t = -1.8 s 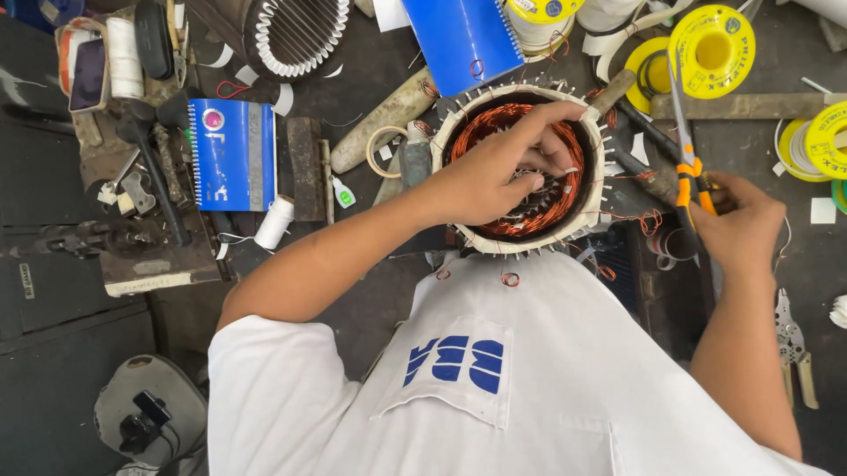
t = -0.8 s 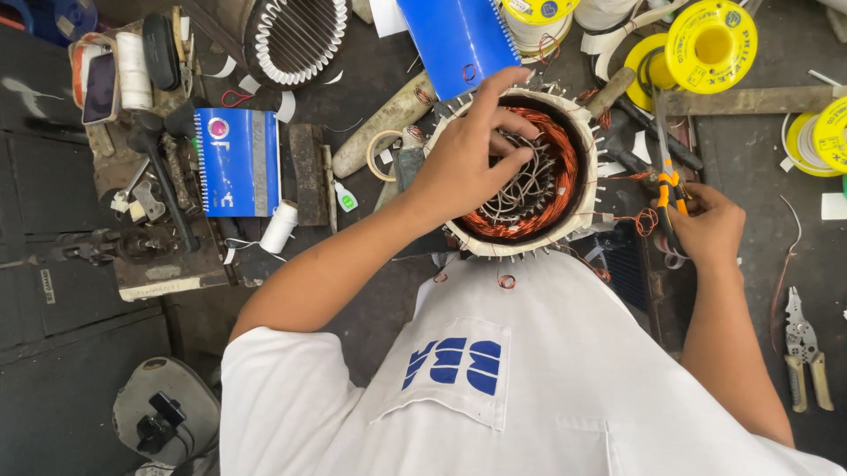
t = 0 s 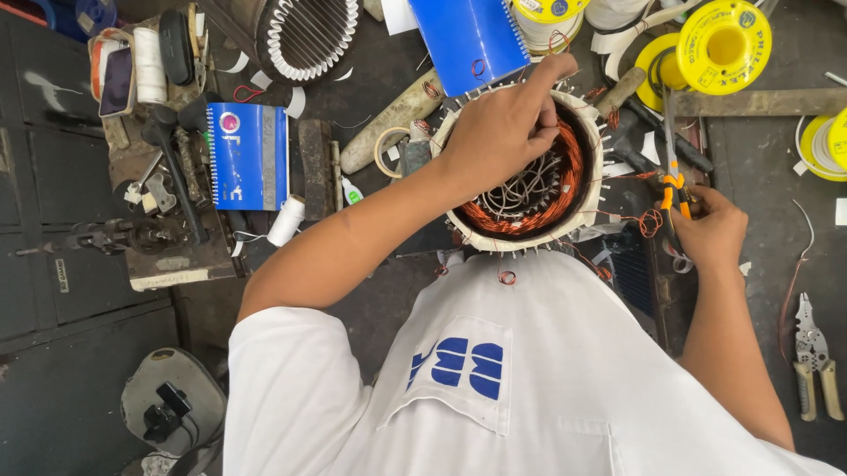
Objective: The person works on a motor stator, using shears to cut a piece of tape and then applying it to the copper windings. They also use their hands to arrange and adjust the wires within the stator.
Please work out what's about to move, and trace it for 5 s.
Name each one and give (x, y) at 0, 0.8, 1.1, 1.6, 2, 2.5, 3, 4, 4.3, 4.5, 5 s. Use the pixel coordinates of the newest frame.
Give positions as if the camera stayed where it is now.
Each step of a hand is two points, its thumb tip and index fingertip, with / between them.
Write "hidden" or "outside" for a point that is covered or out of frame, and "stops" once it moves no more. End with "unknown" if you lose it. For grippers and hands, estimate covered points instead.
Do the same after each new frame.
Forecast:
orange-handled shears: (672, 176) (674, 177) (675, 175) (676, 175) (671, 175) (677, 156) (685, 161) (662, 139) (672, 159) stops
left hand: (541, 129)/(570, 77) (548, 118)/(578, 83) (558, 116)/(560, 70) (567, 142)/(572, 91) (366, 101)/(373, 102) (363, 177)/(370, 181) (387, 202)/(384, 204) (395, 227)/(395, 226) (423, 242)/(419, 233) (413, 228)/(412, 219) (401, 255)/(406, 232)
right hand: (661, 205)/(685, 190) (660, 207)/(686, 192) (666, 207)/(689, 190) (672, 210)/(691, 189) (686, 211)/(697, 176) (678, 178)/(695, 158) (682, 179)/(697, 173) (665, 156)/(662, 145) (572, 206)/(581, 186) (575, 211)/(581, 187) (719, 190)/(725, 183)

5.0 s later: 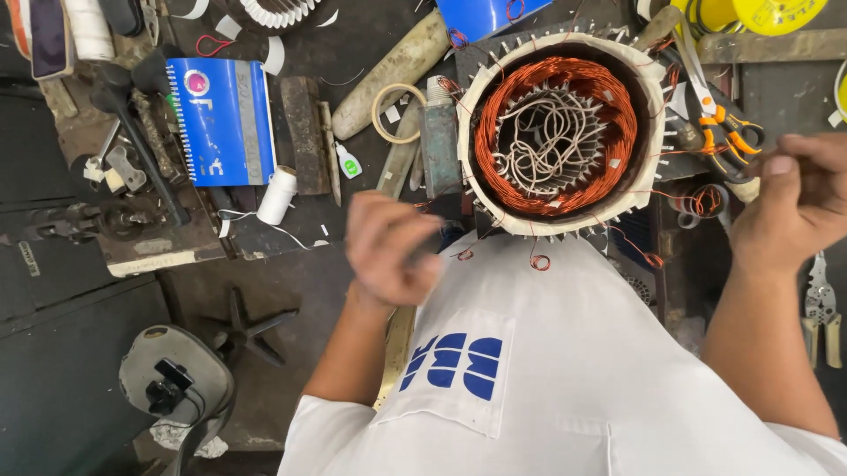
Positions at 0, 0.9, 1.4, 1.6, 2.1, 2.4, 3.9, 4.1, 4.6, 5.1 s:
left hand: (435, 254)/(435, 222) (493, 251)/(489, 254) (474, 236)/(476, 243) (484, 235)/(479, 226) (557, 261)/(540, 206) (553, 252)/(540, 206) (523, 252)/(491, 175) (462, 235)/(432, 193) (514, 247)/(483, 200) (499, 258)/(487, 217)
right hand: (777, 156)/(785, 148) (764, 158)/(760, 148) (741, 165)/(738, 162) (734, 170)/(733, 167) (632, 262)/(634, 199) (587, 265)/(590, 205) (681, 247)/(683, 224) (666, 248)/(669, 223) (564, 243)/(568, 199) (583, 224)/(579, 167)

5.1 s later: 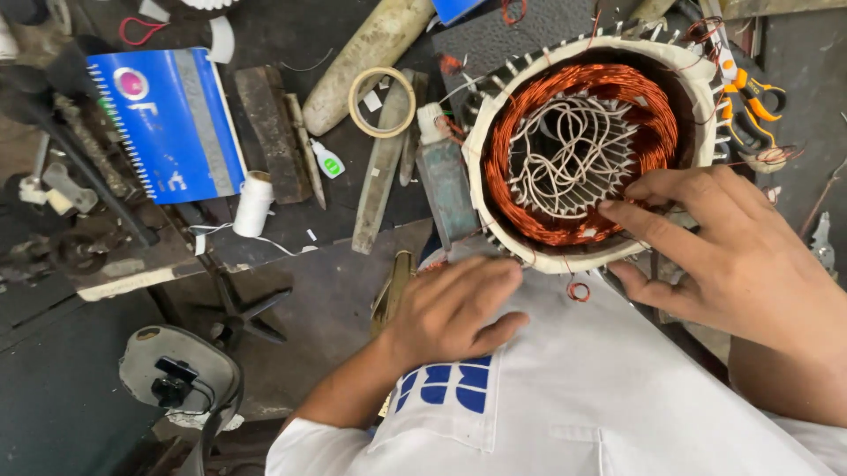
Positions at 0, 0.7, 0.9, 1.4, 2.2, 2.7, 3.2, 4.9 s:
motor stator with copper windings: (590, 152) (583, 150) (591, 152) (592, 155) (603, 157) (614, 159) (595, 159) (591, 167)
left hand: (526, 313)/(512, 275) (581, 332)/(594, 232) (587, 333)/(601, 225) (569, 318)/(573, 206) (537, 281)/(544, 189) (549, 295)/(536, 199) (449, 257)/(438, 177) (424, 254)/(420, 171)
right hand: (615, 264)/(613, 205) (636, 260)/(646, 179) (639, 266)/(634, 186) (634, 261)/(636, 181) (652, 249)/(647, 174) (598, 250)/(552, 175) (585, 251)/(540, 157) (573, 260)/(546, 172)

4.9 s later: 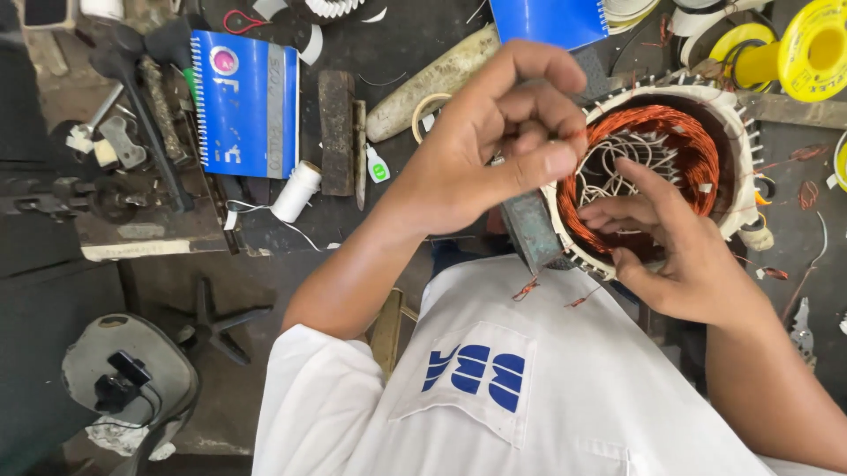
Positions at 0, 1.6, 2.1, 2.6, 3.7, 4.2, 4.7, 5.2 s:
left hand: (571, 159)/(579, 98) (656, 141)/(687, 124) (665, 132)/(699, 116) (642, 140)/(659, 123) (591, 145)/(594, 139) (583, 147)/(585, 143) (580, 161)/(584, 153) (575, 173)/(576, 166)

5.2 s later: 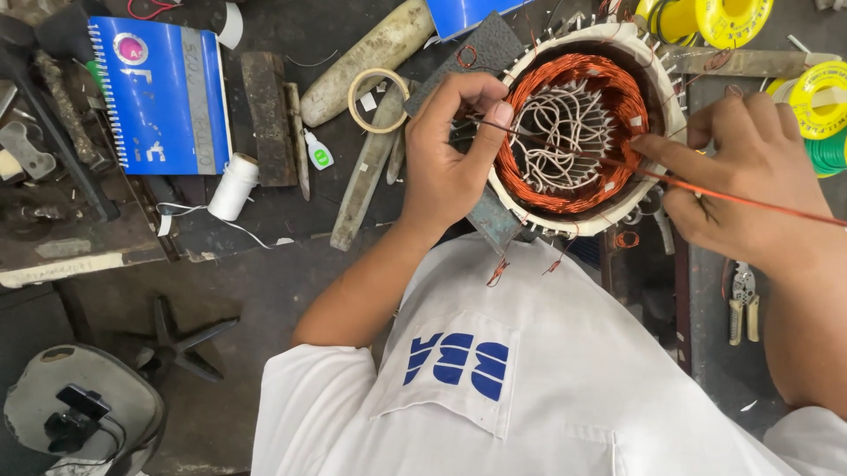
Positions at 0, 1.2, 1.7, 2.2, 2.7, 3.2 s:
left hand: (502, 108)/(505, 104) (503, 104)/(500, 103) (503, 101)/(499, 100) (505, 100)/(499, 95) (508, 107)/(506, 97) (577, 211)/(572, 186)
right hand: (680, 178)/(641, 133) (629, 223)/(596, 196) (624, 225)/(590, 202) (559, 255)/(536, 231) (580, 210)/(576, 179) (604, 197)/(584, 183)

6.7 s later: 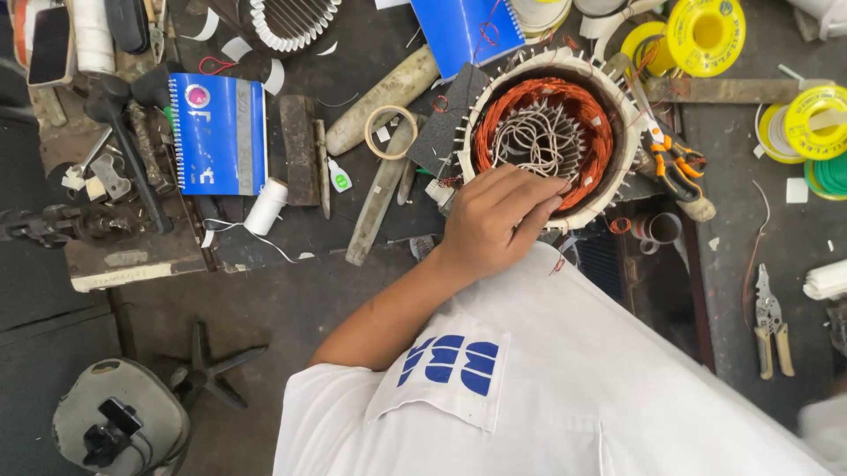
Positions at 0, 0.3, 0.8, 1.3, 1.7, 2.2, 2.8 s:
left hand: (559, 199)/(572, 185) (557, 195)/(562, 189) (551, 193)/(558, 190) (550, 190)/(556, 184) (549, 187)/(556, 179) (544, 188)/(553, 177) (540, 186)/(547, 178)
right hand: (754, 102)/(716, 72) (605, 106)/(565, 76) (647, 118)/(600, 103) (647, 157)/(603, 151) (645, 185)/(602, 173) (599, 218)/(619, 216) (675, 226)/(680, 187)

